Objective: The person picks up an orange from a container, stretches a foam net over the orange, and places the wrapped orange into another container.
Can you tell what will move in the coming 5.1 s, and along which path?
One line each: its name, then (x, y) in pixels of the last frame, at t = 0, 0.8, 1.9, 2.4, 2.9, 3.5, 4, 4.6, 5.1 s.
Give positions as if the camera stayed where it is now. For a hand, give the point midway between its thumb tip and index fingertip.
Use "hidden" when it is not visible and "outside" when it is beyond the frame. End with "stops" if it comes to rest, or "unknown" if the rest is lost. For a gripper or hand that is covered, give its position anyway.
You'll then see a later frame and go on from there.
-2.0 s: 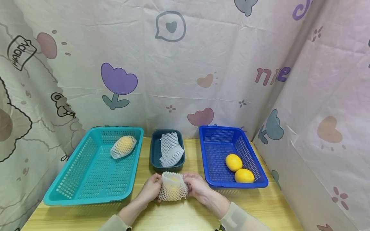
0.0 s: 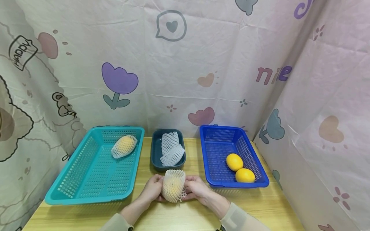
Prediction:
orange: (173, 189) (171, 186) (169, 181) (168, 179) (172, 184) (175, 182) (172, 178) (170, 174) (169, 173)
white foam net: (173, 185) (172, 183) (169, 181) (169, 182) (172, 186) (175, 186) (173, 182) (171, 176) (170, 175)
right hand: (174, 186) (174, 184) (175, 178) (174, 178) (175, 178) (175, 177) (177, 173) stops

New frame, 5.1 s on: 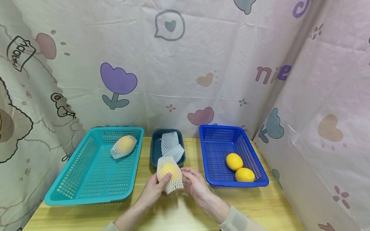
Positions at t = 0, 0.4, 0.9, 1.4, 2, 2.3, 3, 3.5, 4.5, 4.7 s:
orange: (169, 173) (170, 174) (173, 174) (175, 173) (174, 176) (172, 175) (164, 170) (152, 165) (124, 159) (121, 158)
white foam net: (170, 175) (171, 175) (173, 175) (175, 175) (175, 177) (173, 177) (165, 171) (152, 165) (125, 159) (121, 159)
left hand: (167, 176) (168, 177) (170, 178) (170, 175) (173, 180) (171, 178) (162, 170) (151, 166) (120, 157) (117, 158)
right hand: (176, 173) (174, 174) (174, 175) (175, 174) (173, 174) (172, 172) (171, 177) (171, 183) (153, 189) (149, 189)

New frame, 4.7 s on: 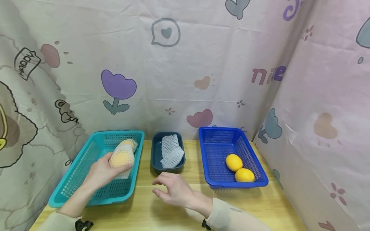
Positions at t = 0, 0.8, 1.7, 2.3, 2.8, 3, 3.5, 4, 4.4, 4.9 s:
white foam net: (122, 161) (119, 168) (121, 166) (125, 161) (125, 166) (125, 165) (125, 166) (121, 163) stops
left hand: (118, 161) (114, 167) (115, 166) (120, 163) (122, 169) (122, 168) (120, 163) (122, 163) (127, 169) (139, 172)
right hand: (149, 190) (133, 193) (128, 197) (127, 197) (127, 197) (127, 197) (128, 197) (133, 192) (143, 185) (156, 175)

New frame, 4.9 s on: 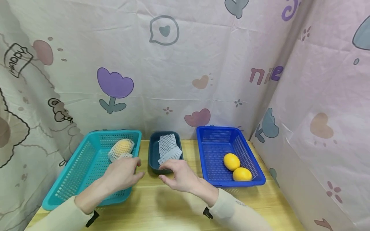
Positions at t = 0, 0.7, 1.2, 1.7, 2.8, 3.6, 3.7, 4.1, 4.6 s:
left hand: (137, 173) (161, 176) (176, 178) (191, 182) (207, 185) stops
right hand: (155, 176) (177, 160) (191, 153) (205, 149) (225, 158) (225, 162) (224, 161) (224, 161) (222, 158)

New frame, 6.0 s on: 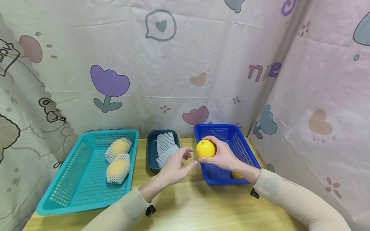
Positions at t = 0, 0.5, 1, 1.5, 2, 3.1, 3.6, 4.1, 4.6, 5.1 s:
orange: (206, 150) (193, 156) (183, 163) (177, 170) (173, 177) (168, 190) (168, 191) stops
left hand: (192, 159) (184, 157) (181, 161) (176, 169) (172, 178) (166, 192) (167, 194) (165, 195) (167, 192) (166, 181)
right hand: (197, 151) (185, 158) (176, 164) (171, 171) (168, 179) (164, 193) (163, 194) (161, 195) stops

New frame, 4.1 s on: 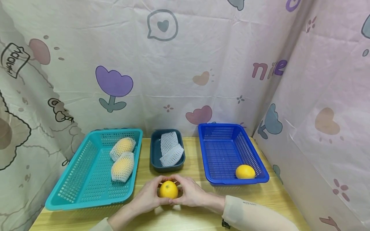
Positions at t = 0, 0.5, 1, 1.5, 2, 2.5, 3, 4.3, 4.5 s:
left hand: (167, 193) (169, 190) (168, 180) (163, 167) (161, 160) (163, 157) (169, 152) (164, 159) (163, 160)

